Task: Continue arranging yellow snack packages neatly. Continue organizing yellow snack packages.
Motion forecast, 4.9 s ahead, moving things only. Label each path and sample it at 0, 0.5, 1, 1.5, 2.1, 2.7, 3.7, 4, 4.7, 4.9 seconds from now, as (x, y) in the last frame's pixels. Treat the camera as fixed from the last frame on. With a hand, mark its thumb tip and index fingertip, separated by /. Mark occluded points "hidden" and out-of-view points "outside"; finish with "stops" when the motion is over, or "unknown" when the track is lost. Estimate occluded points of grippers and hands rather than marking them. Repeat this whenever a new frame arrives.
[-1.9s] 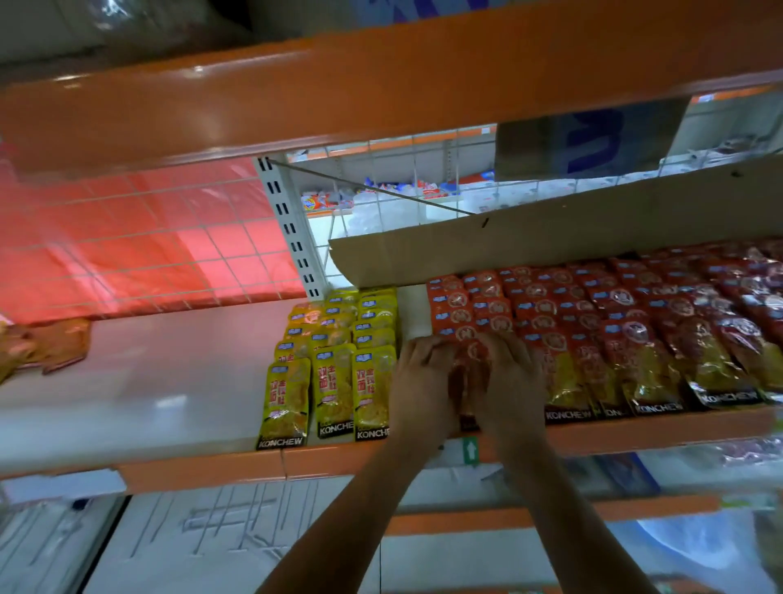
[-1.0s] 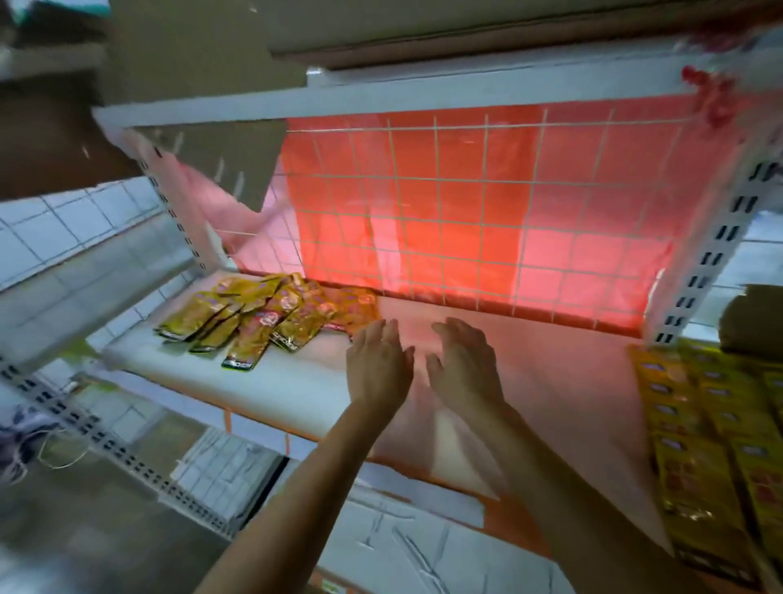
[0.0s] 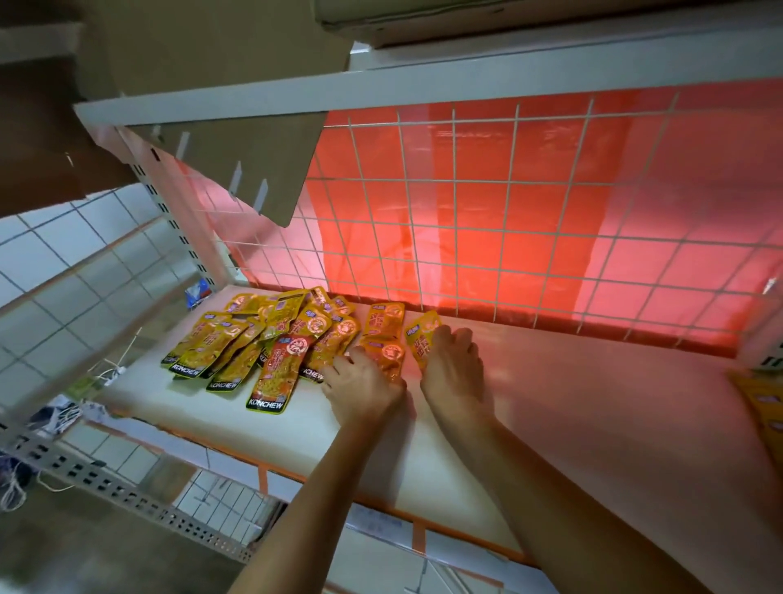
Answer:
yellow snack package: (382, 356) (538, 372) (689, 392) (713, 385) (727, 381) (718, 395) (718, 387) stops
yellow snack package: (423, 338) (582, 359) outside outside outside (779, 399) hidden hidden hidden hidden
yellow snack package: (330, 348) (330, 348) (330, 348) (330, 348) (330, 348) (330, 348) (330, 348) (359, 342) (385, 360) (429, 362)
yellow snack package: (384, 323) (384, 323) (384, 323) (384, 323) (384, 323) (384, 323) (384, 323) (385, 324) (421, 352) (465, 361)
left hand: (392, 376)/(354, 358) (553, 384)/(530, 344) (701, 406)/(690, 383) (731, 397)/(710, 376) (717, 386)/(700, 349) (718, 409)/(698, 377) (371, 350)/(351, 333) (357, 352)/(355, 346) (400, 357)/(360, 344) (441, 355)/(416, 345)
right hand: (437, 363)/(439, 337) (596, 377)/(608, 363) outside outside outside (779, 407)/(772, 387) (391, 351)/(385, 322) (377, 355)/(375, 336) (420, 368)/(441, 330) (457, 370)/(477, 338)

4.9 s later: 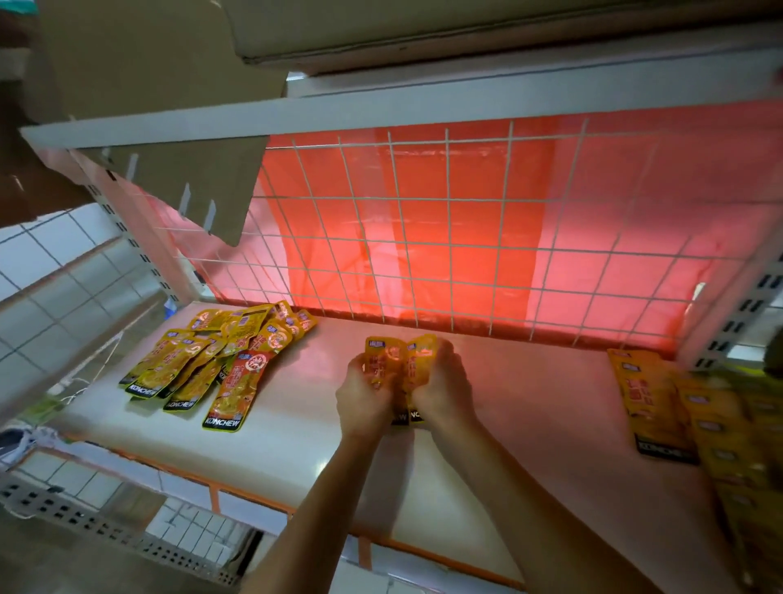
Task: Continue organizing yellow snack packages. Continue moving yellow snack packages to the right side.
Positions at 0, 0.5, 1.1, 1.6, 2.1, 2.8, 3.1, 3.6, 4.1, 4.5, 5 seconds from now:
yellow snack package: (385, 374) (550, 377) (669, 421) (685, 427) (670, 455) (676, 466) (684, 467) hidden hidden hidden hidden
yellow snack package: (423, 371) (602, 362) (746, 411) (712, 408) (718, 436) (702, 432) hidden hidden hidden hidden hidden
yellow snack package: hidden hidden hidden hidden hidden hidden hidden hidden hidden (261, 318) (329, 337)
yellow snack package: hidden hidden hidden hidden hidden hidden hidden hidden (295, 327) (292, 329) (378, 354)
left hand: (396, 367)/(374, 357) (546, 370)/(519, 342) (679, 421)/(657, 396) (701, 405)/(681, 371) (663, 438)/(640, 395) (655, 434)/(636, 401) (531, 394)/(520, 364) (320, 364)/(309, 345) (258, 335)/(239, 319) (259, 329)/(259, 325) (325, 322)/(327, 319)
right hand: (413, 381)/(433, 348) (618, 375)/(631, 362) outside (749, 415)/(753, 389) (737, 440)/(725, 410) (684, 438)/(680, 410) (563, 411)/(555, 378) (339, 375)/(345, 351) (287, 341)/(302, 346) (289, 331)/(301, 341) (389, 315)/(384, 312)

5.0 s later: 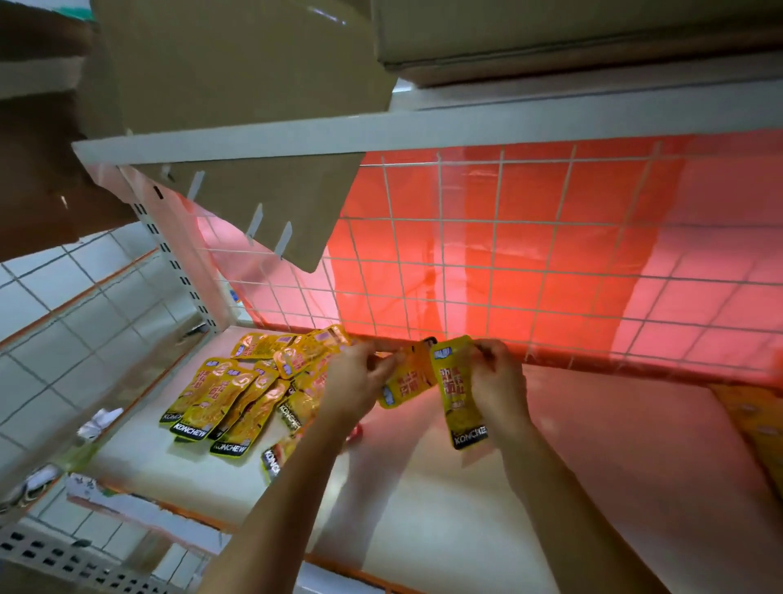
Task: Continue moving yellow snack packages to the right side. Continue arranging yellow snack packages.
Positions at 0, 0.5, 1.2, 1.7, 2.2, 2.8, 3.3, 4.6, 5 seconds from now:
yellow snack package: (407, 374) (591, 427) (758, 420) outside outside outside outside hidden hidden
yellow snack package: (460, 392) (649, 462) outside outside outside outside hidden hidden hidden
yellow snack package: (308, 394) (308, 394) (308, 394) (308, 394) (308, 394) (308, 394) (308, 394) (335, 377) (357, 363)
yellow snack package: hidden hidden hidden hidden hidden hidden hidden (354, 354) (388, 351)
left hand: (400, 356)/(401, 352) (583, 429)/(591, 396) (725, 412)/(721, 406) outside outside outside outside/(771, 478) (347, 400)/(320, 376) (370, 388)/(334, 356)
right hand: (469, 348)/(462, 344) (664, 408)/(655, 409) outside outside outside outside outside (363, 354)/(368, 357) (404, 347)/(397, 347)

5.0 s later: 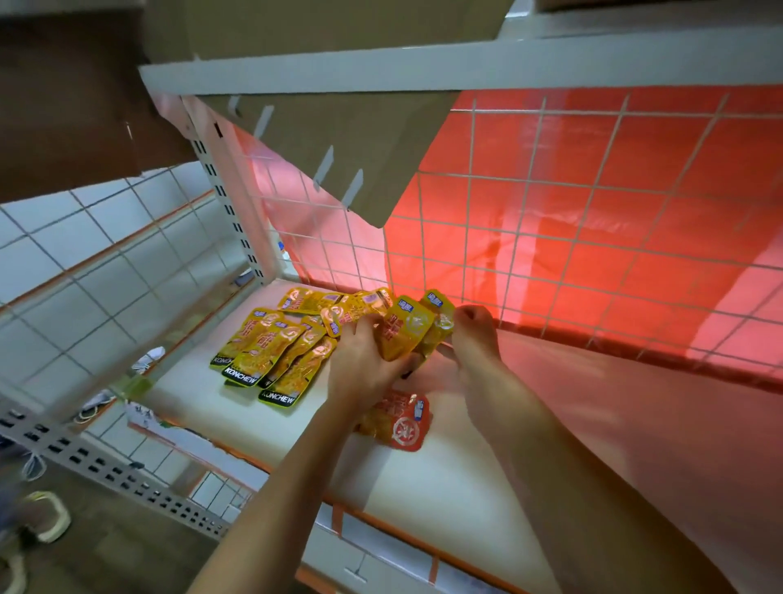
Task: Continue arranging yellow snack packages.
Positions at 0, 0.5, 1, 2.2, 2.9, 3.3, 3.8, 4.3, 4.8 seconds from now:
yellow snack package: (404, 328) (579, 362) outside outside outside outside outside hidden hidden
yellow snack package: (436, 318) (595, 393) outside outside outside hidden hidden hidden hidden
yellow snack package: (355, 310) (355, 310) (355, 310) (355, 310) (355, 310) (355, 310) (355, 310) (372, 306) (408, 312)
yellow snack package: hidden (393, 332) (393, 332) (393, 332) (393, 332) (393, 332) (393, 332) (393, 332) (428, 325)
left hand: (417, 355)/(380, 319) (571, 347)/(554, 354) (748, 445)/(780, 425) outside outside/(761, 407) (715, 401)/(698, 380) (447, 346)/(437, 324) (364, 328)/(354, 302) (386, 327)/(394, 321)
right hand: (453, 317)/(446, 316) (610, 362)/(605, 349) outside outside outside (750, 409)/(738, 376) (470, 361)/(462, 335) (382, 357)/(368, 326) (412, 340)/(426, 323)

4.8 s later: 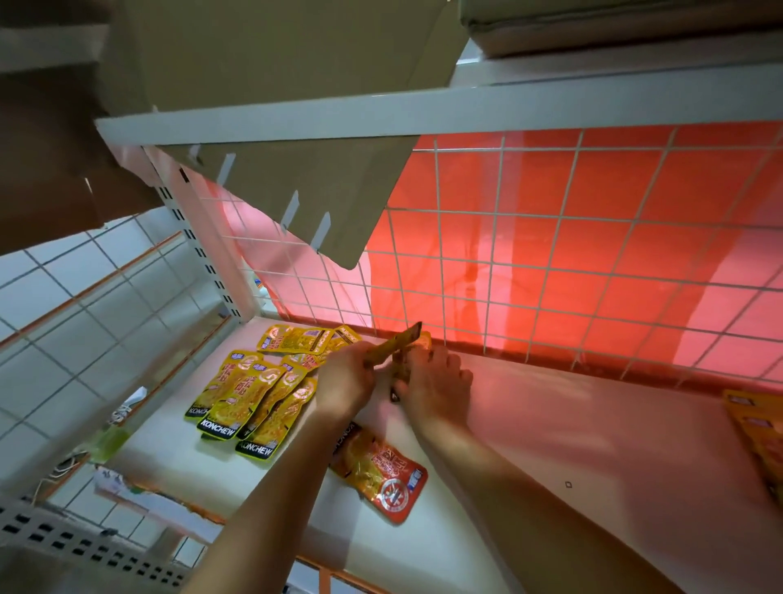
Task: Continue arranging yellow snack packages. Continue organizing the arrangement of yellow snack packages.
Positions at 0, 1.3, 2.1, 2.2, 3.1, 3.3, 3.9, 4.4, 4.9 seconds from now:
yellow snack package: (391, 345) (714, 441) outside outside outside outside outside hidden hidden
yellow snack package: (412, 359) outside outside outside outside outside hidden hidden hidden
left hand: (370, 362)/(378, 355) (693, 425)/(697, 414) outside/(762, 458) outside/(754, 455) outside/(766, 462) outside/(770, 478) (693, 467)/(665, 431) (408, 413)/(392, 373) (259, 391)/(235, 395)
right hand: (398, 374)/(411, 355) outside outside outside outside outside (731, 479)/(711, 433) (424, 413)/(415, 378) (290, 393)/(282, 375)

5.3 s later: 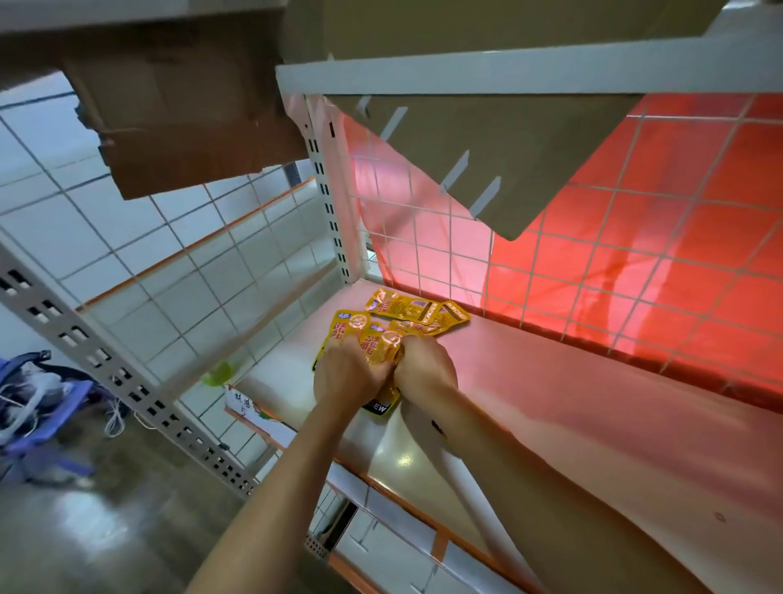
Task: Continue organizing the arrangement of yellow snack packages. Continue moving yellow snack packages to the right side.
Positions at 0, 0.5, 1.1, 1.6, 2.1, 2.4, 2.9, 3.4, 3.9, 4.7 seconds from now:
yellow snack package: (379, 345) (408, 346) (466, 345) (652, 401) outside outside outside outside outside outside
yellow snack package: (377, 343) (411, 348) (476, 348) (704, 415) outside outside outside outside outside outside
yellow snack package: (374, 343) (409, 344) (473, 341) (676, 405) outside outside outside outside outside outside
left hand: (392, 359)/(354, 345) (427, 363)/(398, 332) (476, 357)/(455, 325) (681, 378)/(653, 357) outside outside outside outside outside outside
right hand: (406, 364)/(400, 357) (413, 350)/(423, 336) (471, 349)/(470, 331) (664, 392)/(653, 366) outside outside outside outside outside outside

